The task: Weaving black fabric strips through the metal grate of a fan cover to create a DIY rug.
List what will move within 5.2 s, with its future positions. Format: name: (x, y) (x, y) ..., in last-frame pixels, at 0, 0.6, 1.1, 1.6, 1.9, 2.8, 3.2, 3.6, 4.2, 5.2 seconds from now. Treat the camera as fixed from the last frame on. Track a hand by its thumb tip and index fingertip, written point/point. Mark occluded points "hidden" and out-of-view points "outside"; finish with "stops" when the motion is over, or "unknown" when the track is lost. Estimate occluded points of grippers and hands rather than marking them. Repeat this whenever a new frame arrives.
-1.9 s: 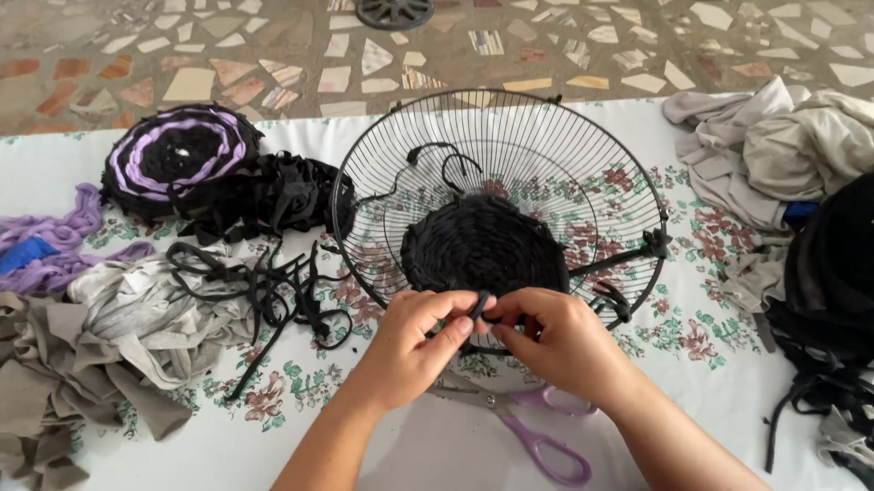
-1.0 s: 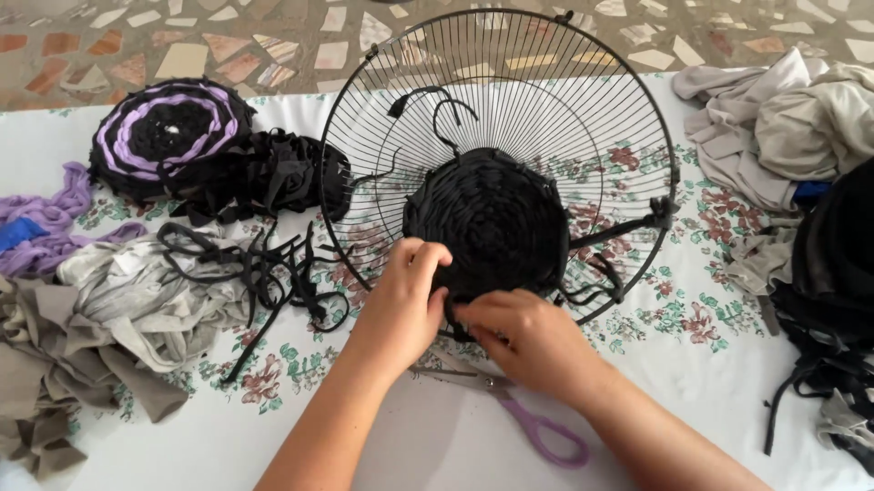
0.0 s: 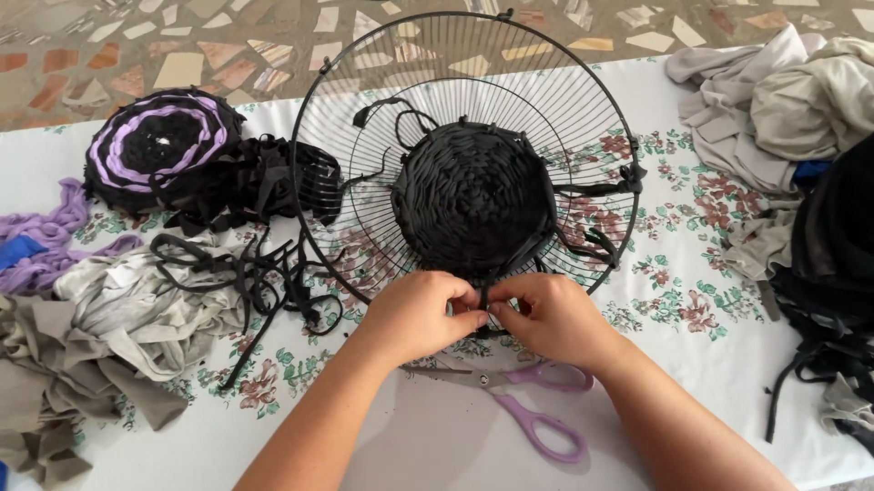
black wire fan cover: (467, 170) (452, 175) (452, 176) (449, 176) (450, 171) (457, 181) stops
purple-handled scissors: (498, 386) (498, 386) (498, 386) (498, 386) (498, 386) (498, 386) (498, 386) (496, 395) (543, 353) (541, 365)
left hand: (485, 320)/(466, 319) (475, 311)/(466, 310) (466, 335)/(452, 329) (461, 318)/(455, 323) (472, 295)/(459, 298) (475, 288)/(482, 260) (465, 250)/(469, 251) (438, 221)/(437, 217) (453, 223)/(457, 212) (417, 264)/(429, 295)
right hand: (500, 312)/(492, 301) (491, 328)/(492, 321) (491, 331)/(490, 325) (489, 334)/(498, 328) (498, 310)/(485, 251) (500, 313)/(488, 286) (549, 429)/(536, 391) (548, 425)/(533, 391) (559, 433)/(540, 397) (552, 404)/(559, 381)

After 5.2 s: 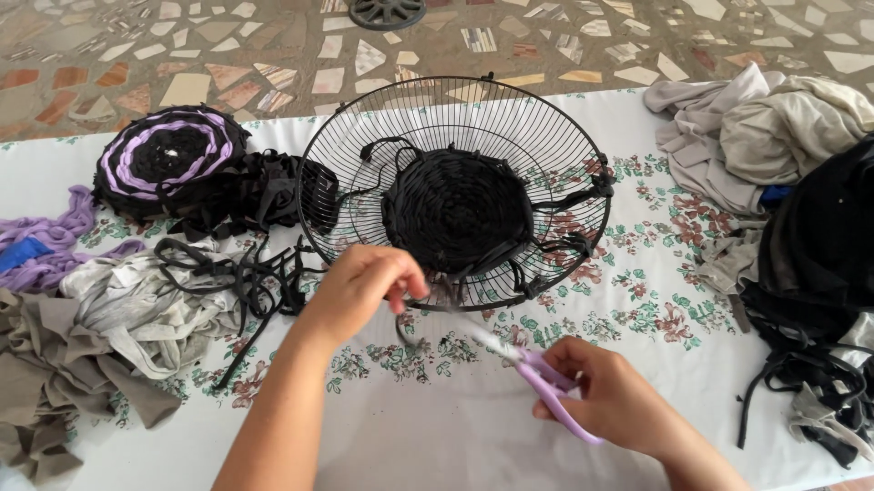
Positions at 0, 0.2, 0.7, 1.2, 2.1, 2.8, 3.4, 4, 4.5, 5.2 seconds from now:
black wire fan cover: (455, 192) (455, 192) (454, 184) (439, 173) (446, 168) (442, 168) (439, 168) (432, 173) stops
round black woven fabric mat: (457, 210) (457, 210) (460, 198) (445, 189) (452, 195) (441, 204) stops
purple-handled scissors: (526, 361) (519, 380) (495, 377) stops
left hand: (411, 260)/(422, 289) (418, 232)/(416, 258) (469, 244)/(461, 263) (462, 249)/(468, 242) (389, 208)/(413, 206) (425, 212)/(445, 218) (396, 230)/(410, 238) (452, 243)/(466, 251) (449, 240)/(455, 262) (456, 255)/(457, 265)
right hand: (535, 396)/(542, 377) (556, 411)/(562, 357) (494, 257)/(487, 241) (484, 256)/(479, 245) (510, 268)/(497, 251) (453, 306)/(451, 299) (501, 270)/(505, 272) (497, 252)/(483, 271) (485, 255)/(483, 225) (540, 228)/(529, 224)

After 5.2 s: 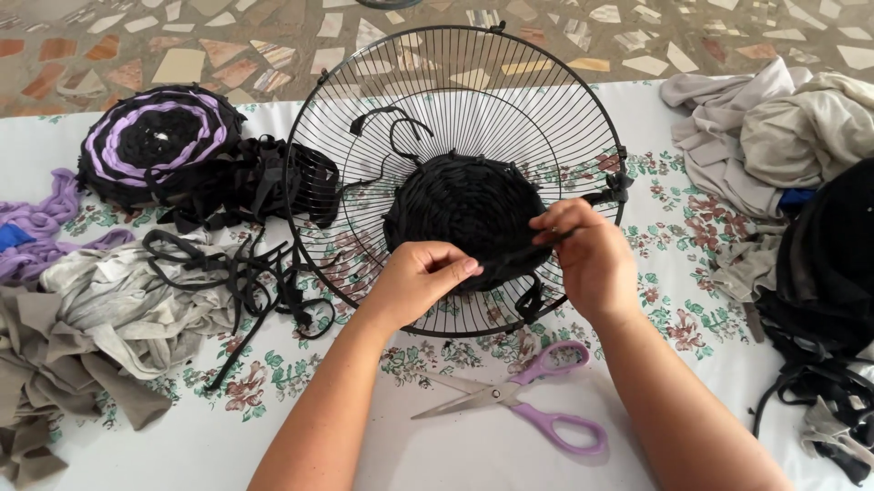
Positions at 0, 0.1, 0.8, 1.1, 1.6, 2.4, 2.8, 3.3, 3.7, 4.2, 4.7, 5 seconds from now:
round black woven fabric mat: (466, 220) (465, 218) (463, 228) (461, 227) (460, 199) (452, 210) (457, 207) (459, 218) (454, 213) stops
left hand: (473, 266)/(474, 276) (458, 262)/(449, 272) (456, 289)/(472, 270) (457, 285)/(451, 280) (456, 296)/(449, 276) (477, 311)/(466, 307) (474, 291)/(457, 305) (472, 303)/(467, 290) (467, 288)/(465, 283) (445, 258)/(447, 266) (438, 265)/(421, 290) (425, 237)/(415, 270)
right hand: (566, 240)/(554, 235) (606, 226)/(591, 226) (506, 290)/(512, 276) (495, 307)/(501, 290) (484, 311)/(484, 273) (526, 256)/(495, 248) (478, 301)/(477, 289) (487, 291)/(485, 281) (480, 292)/(481, 278) (532, 261)/(517, 287) (478, 298)/(491, 284) (491, 279)/(497, 279)

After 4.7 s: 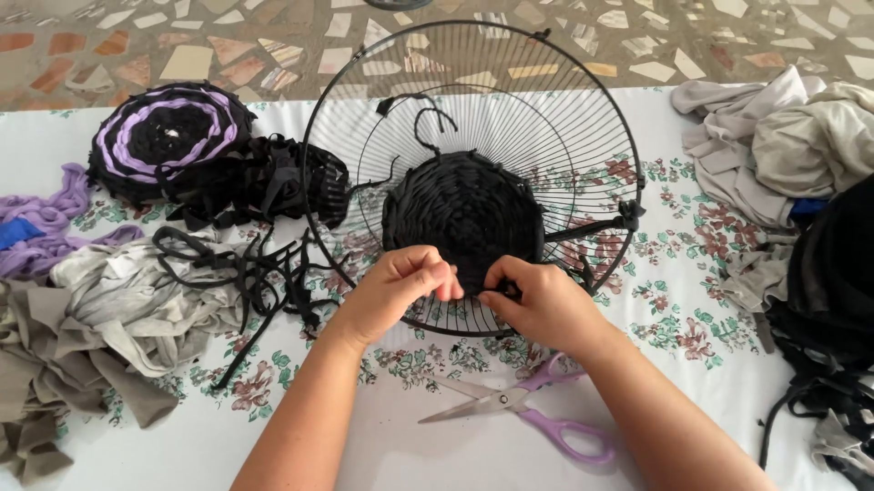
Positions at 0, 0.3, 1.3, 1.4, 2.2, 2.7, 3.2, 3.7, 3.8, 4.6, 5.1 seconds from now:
black wire fan cover: (472, 177) (462, 184) (463, 181) (456, 181) (458, 182) (458, 181) (443, 179) (452, 181) (451, 179) (469, 184) (468, 182)
round black woven fabric mat: (463, 221) (460, 224) (464, 223) (461, 223) (460, 225) (460, 224) (454, 229) (459, 227) (458, 225) (459, 241) (460, 239)
left hand: (446, 269)/(428, 293) (433, 240)/(422, 274) (475, 278)/(474, 269) (476, 279)/(479, 273) (475, 286)/(467, 286) (479, 289)/(474, 281) (478, 286)/(471, 276) (488, 305)/(475, 293) (484, 297)/(476, 290) (462, 284)/(464, 282) (455, 268)/(453, 270)
right hand: (485, 302)/(497, 288) (498, 283)/(504, 283) (496, 277)/(504, 259) (493, 287)/(496, 277) (488, 295)/(489, 280) (491, 295)/(493, 284) (495, 301)/(494, 289) (501, 285)/(497, 275) (499, 280)/(500, 274) (514, 283)/(498, 296) (516, 256)/(526, 287)

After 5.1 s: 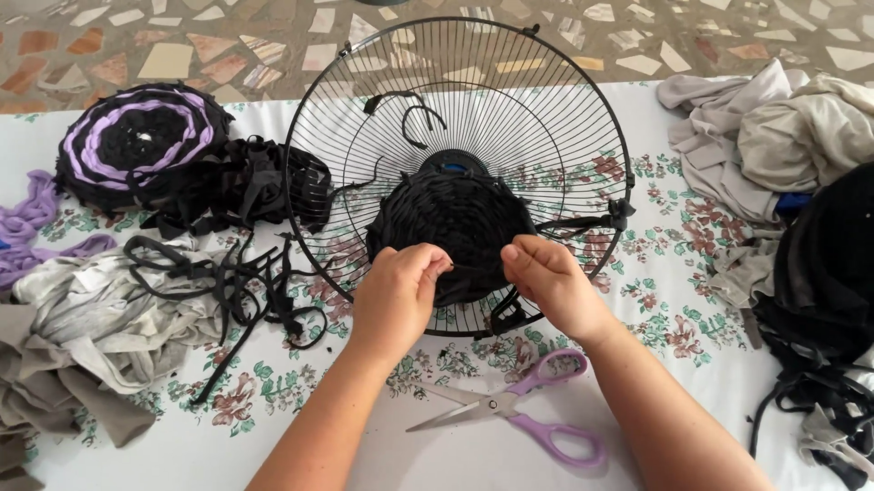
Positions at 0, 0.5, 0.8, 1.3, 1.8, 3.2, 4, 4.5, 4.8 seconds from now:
black wire fan cover: (457, 176) (448, 175) (459, 177) (455, 179) (465, 182) (483, 178) stops
round black woven fabric mat: (451, 235) (452, 234) (450, 234) (448, 228) (442, 217) (445, 224) stops
purple-handled scissors: (504, 404) (504, 404) (504, 404) (504, 404) (490, 420) (455, 328) (453, 356) (450, 342) (448, 335)
left hand: (446, 265)/(444, 266) (441, 269)/(447, 273) (436, 261)/(432, 267) (457, 281)/(447, 282) (430, 257)/(426, 257) (410, 284)/(406, 282) (380, 264)/(379, 252) (390, 270)/(380, 259) (406, 281)/(394, 270)
right hand: (508, 251)/(519, 282) (507, 249)/(524, 277) (507, 262)/(521, 270) (474, 429)/(474, 405) (543, 441)/(535, 389) (503, 361)/(458, 384) (499, 385)/(461, 427) (484, 374)/(450, 396) (476, 368)/(452, 392)

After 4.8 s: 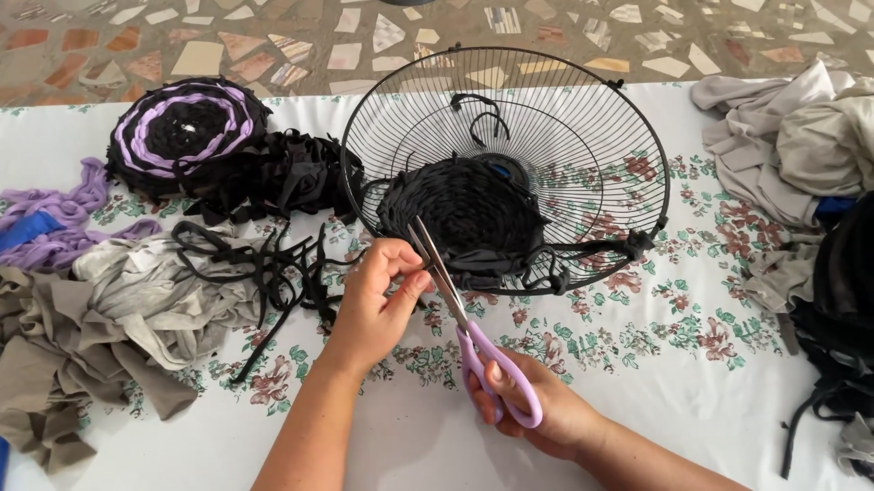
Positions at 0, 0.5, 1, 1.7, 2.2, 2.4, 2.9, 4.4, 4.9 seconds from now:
black wire fan cover: (505, 170) (505, 170) (505, 170) (479, 177) (492, 177) (490, 180) (436, 214) (451, 208) (465, 195)
round black woven fabric mat: (462, 218) (462, 222) (460, 222) (467, 245) (501, 173) (505, 178) (461, 204) (471, 207) (481, 202)
purple-handled scissors: (467, 327) (469, 321) (479, 364) (489, 366) stops
left hand: (427, 274)/(415, 263) (436, 287)/(426, 271) (382, 245)/(380, 231) (490, 339)/(496, 314) (485, 337)/(466, 320) (493, 345)/(472, 329) (535, 318)/(501, 323) (476, 268)/(474, 256) (509, 334)/(466, 333)
right hand: (494, 360)/(470, 384) (493, 357)/(472, 377) (530, 399)/(523, 339) (516, 231)/(537, 196) (550, 200)/(578, 157) (548, 247)/(545, 230) (547, 275)/(538, 264) (523, 297)/(516, 267) (526, 290)/(528, 275)

